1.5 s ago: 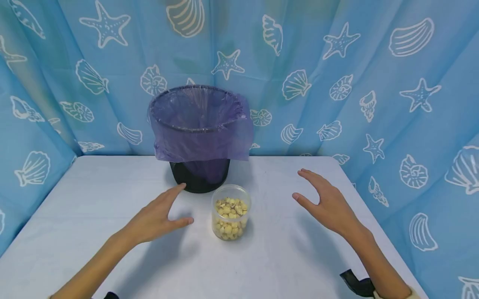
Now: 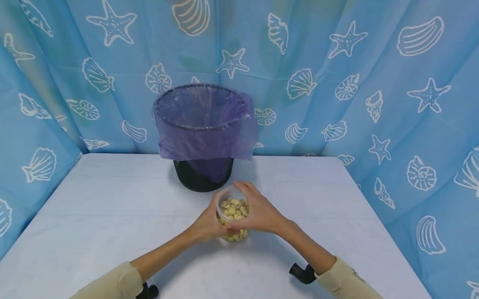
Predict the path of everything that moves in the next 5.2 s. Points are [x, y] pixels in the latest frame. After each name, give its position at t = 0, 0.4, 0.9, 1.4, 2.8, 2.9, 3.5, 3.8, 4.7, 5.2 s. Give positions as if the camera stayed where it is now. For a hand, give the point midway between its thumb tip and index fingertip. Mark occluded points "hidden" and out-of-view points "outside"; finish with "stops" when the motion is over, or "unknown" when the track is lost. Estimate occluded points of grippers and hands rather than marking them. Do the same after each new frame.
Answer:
clear plastic jar: [234, 218] [234, 220] [238, 221] [237, 215] [243, 216] [242, 216] [244, 221] stops
clear round plastic lid: [235, 203] [236, 205] [239, 206] [240, 199] [245, 201] [245, 202] [246, 206] stops
yellow popcorn: [234, 218] [235, 222] [238, 223] [238, 215] [242, 217] [242, 217] [243, 223] [244, 219] [245, 220] [245, 222]
left hand: [238, 206] [240, 206] [242, 208] [240, 202] [245, 205] [245, 206] [246, 209] stops
right hand: [234, 200] [234, 201] [239, 204] [246, 198] [252, 200] [252, 201] [257, 200] [254, 201] [257, 198] [254, 202]

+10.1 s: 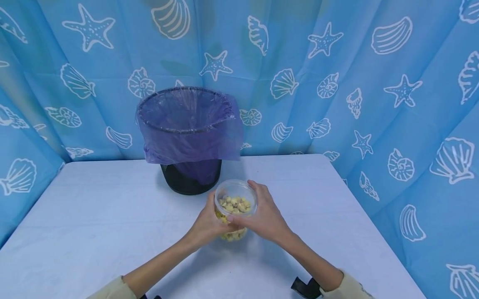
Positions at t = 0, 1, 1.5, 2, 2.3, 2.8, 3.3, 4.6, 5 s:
clear plastic jar: [234, 215] [229, 218] [220, 215] [208, 211] [200, 209] [170, 194] [141, 169] [123, 99] [134, 81]
clear round plastic lid: [236, 199] [257, 188] [276, 206] [281, 211] stops
yellow popcorn: [234, 214] [229, 220] [220, 218] [208, 214] [200, 212] [171, 198] [143, 175] [122, 108] [131, 90]
left hand: [236, 203] [232, 208] [223, 205] [212, 202] [203, 199] [175, 185] [146, 160] [132, 90] [142, 74]
right hand: [243, 195] [261, 185] [278, 194] [286, 205] [287, 209] [286, 205] [280, 174] [233, 109] [232, 110]

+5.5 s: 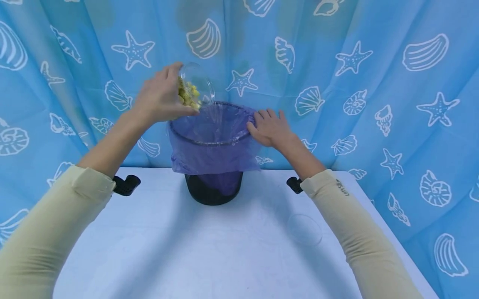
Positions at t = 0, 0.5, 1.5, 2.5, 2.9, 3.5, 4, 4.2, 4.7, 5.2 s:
clear plastic jar: [188, 90] [196, 95] [199, 103] [205, 111] stops
yellow popcorn: [188, 96] [199, 102] [207, 110] [211, 122] [214, 126] [211, 124] [210, 126] [210, 126] [216, 133] [224, 183]
left hand: [197, 90] [207, 96] [212, 107] [217, 120] [217, 121] [217, 121] [218, 122] [219, 122] [219, 120] [219, 115]

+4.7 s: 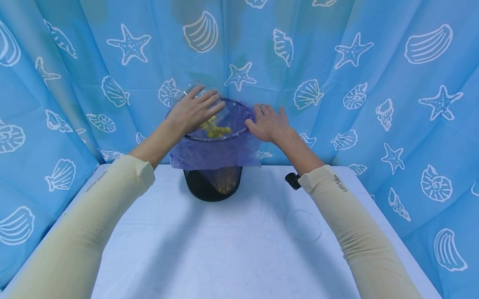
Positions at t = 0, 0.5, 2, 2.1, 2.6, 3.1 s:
clear plastic jar: [204, 106] [203, 105] [193, 88] [186, 84] [151, 82] [122, 130]
yellow popcorn: [214, 129] [222, 179] stops
left hand: [217, 115] [216, 111] [198, 92] [192, 87] [157, 82] [127, 124]

